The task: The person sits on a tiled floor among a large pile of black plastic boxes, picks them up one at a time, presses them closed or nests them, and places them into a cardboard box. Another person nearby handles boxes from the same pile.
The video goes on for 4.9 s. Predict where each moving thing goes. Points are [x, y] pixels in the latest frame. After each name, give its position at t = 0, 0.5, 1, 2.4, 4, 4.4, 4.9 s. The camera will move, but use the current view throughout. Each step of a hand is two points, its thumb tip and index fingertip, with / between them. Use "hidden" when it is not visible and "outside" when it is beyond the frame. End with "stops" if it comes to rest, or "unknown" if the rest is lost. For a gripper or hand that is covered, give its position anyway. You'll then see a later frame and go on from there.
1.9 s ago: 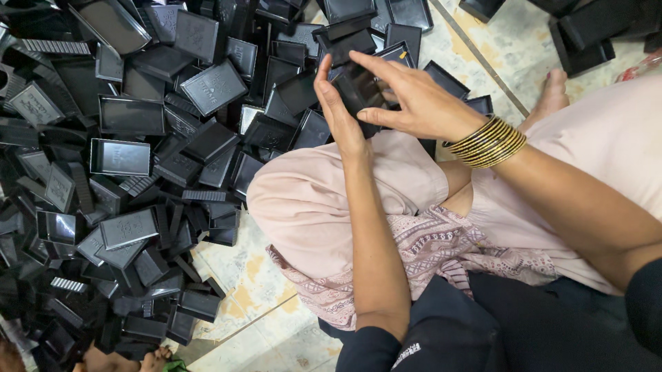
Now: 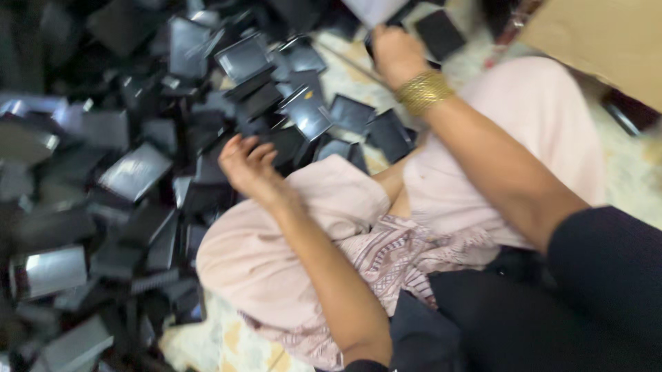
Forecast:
black plastic box tray: hidden [254, 165] [270, 155] [285, 147] hidden hidden hidden
black plastic box lid: hidden [245, 98] hidden [291, 140] hidden hidden hidden
black plastic box tray: hidden hidden hidden hidden [279, 144] [285, 139] [319, 117]
black plastic box lid: hidden hidden hidden hidden [310, 108] [329, 81] [322, 98]
left hand: [236, 146]/[235, 137] [204, 202]/[210, 155] [224, 159]/[243, 135] [242, 144]/[250, 116] [246, 147]/[236, 141] [291, 144]/[268, 126] [341, 127]/[301, 100]
right hand: [380, 43]/[377, 22] [240, 104]/[243, 92] unknown

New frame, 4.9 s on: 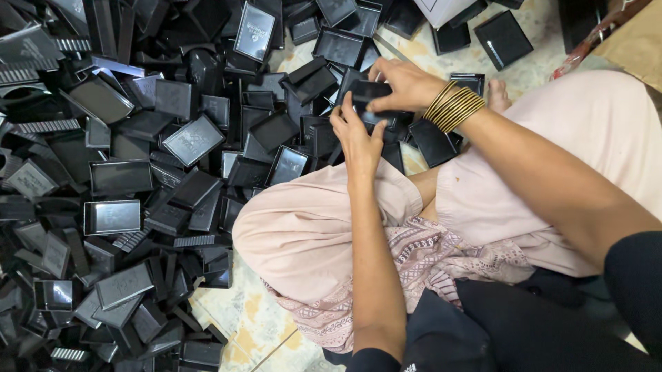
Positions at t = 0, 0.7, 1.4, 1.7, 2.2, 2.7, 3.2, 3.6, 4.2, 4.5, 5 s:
black plastic box tray: [364, 112] [313, 104] [322, 116] [327, 115] [337, 142] hidden hidden hidden hidden hidden hidden
black plastic box lid: [370, 93] [344, 108] [328, 110] [334, 110] [341, 138] hidden hidden hidden hidden hidden hidden
black plastic box tray: hidden hidden hidden hidden hidden hidden hidden hidden [329, 144] [332, 140] [348, 157]
black plastic box lid: hidden hidden hidden hidden hidden hidden hidden hidden [384, 118] [385, 128] [344, 118]
left hand: [385, 124]/[349, 93] [322, 113]/[289, 111] [296, 118]/[299, 91] [308, 116]/[309, 88] [319, 107]/[320, 129] [299, 123]/[309, 107] [309, 124]/[315, 116] [299, 135]/[299, 126] [269, 143]/[269, 129] [327, 147]/[306, 130] [298, 120]/[307, 91]
right hand: [364, 110]/[368, 76] [351, 120]/[344, 93] [337, 127]/[321, 70] [343, 137]/[321, 83] [356, 150]/[352, 124] [404, 45]/[400, 2] [296, 136]/[268, 123] [302, 90]/[269, 77] [375, 135]/[385, 98] [385, 151]/[381, 104] [346, 134]/[334, 94]

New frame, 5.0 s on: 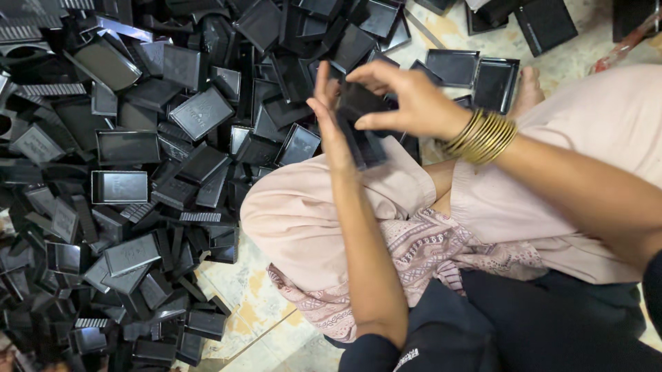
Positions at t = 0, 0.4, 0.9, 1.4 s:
black plastic box lid: [362, 101] [366, 74] [354, 123] [356, 127]
left hand: [314, 100]/[324, 68] [314, 101]/[325, 78] [291, 117]/[295, 99] [288, 123]/[282, 106]
right hand: [363, 119]/[354, 75] [366, 102]/[364, 52] [357, 148]/[343, 94] [355, 153]/[340, 102]

